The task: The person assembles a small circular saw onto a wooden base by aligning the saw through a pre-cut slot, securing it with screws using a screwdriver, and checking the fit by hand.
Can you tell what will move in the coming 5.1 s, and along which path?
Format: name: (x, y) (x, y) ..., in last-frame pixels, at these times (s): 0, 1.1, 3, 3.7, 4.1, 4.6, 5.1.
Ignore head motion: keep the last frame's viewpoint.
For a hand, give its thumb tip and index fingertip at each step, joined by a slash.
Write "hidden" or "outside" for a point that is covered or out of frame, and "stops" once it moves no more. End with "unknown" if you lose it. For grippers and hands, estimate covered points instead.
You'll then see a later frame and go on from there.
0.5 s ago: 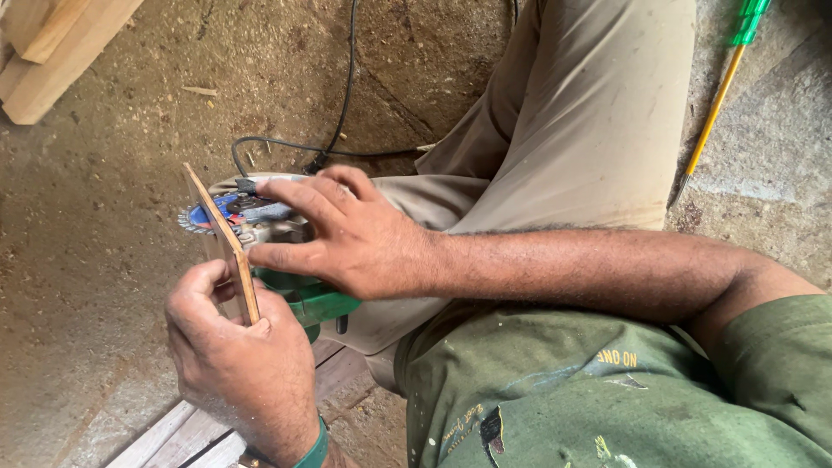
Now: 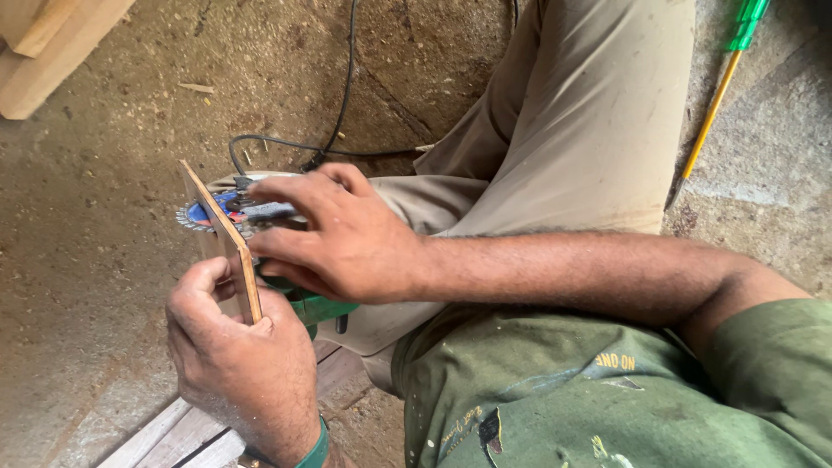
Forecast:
slotted plywood base plate: (225, 243) (209, 253) hidden (266, 242) (302, 243) (311, 136) (366, 11)
small green circular saw: (283, 254) (313, 226) (312, 212) (367, 234) (384, 248) (381, 187) (394, 89)
left hand: (248, 284)/(227, 275) (271, 258)/(228, 233) unknown
right hand: (275, 280)/(253, 245) (287, 231)/(269, 205) (267, 173)/(253, 147) (239, 125)/(269, 155) (274, 124)/(282, 156) (384, 42)/(355, 72) (450, 21)/(435, 24)

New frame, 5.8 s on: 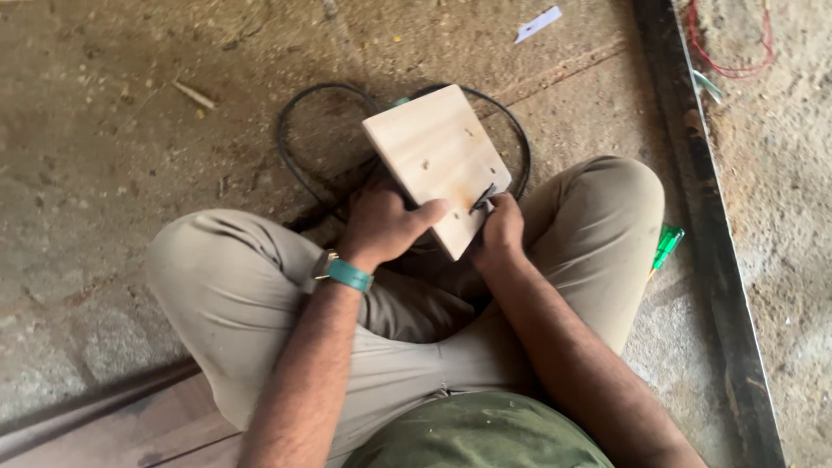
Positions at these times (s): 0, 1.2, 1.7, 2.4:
small green circular saw: (435, 202) (400, 200) stops
left hand: (442, 208)/(428, 195) (245, 161)/(233, 168) (315, 153)/(307, 156) (485, 302)/(482, 288)
right hand: (493, 193)/(467, 191) (521, 199)/(524, 182) (522, 211)/(518, 207) (497, 284)/(486, 288)

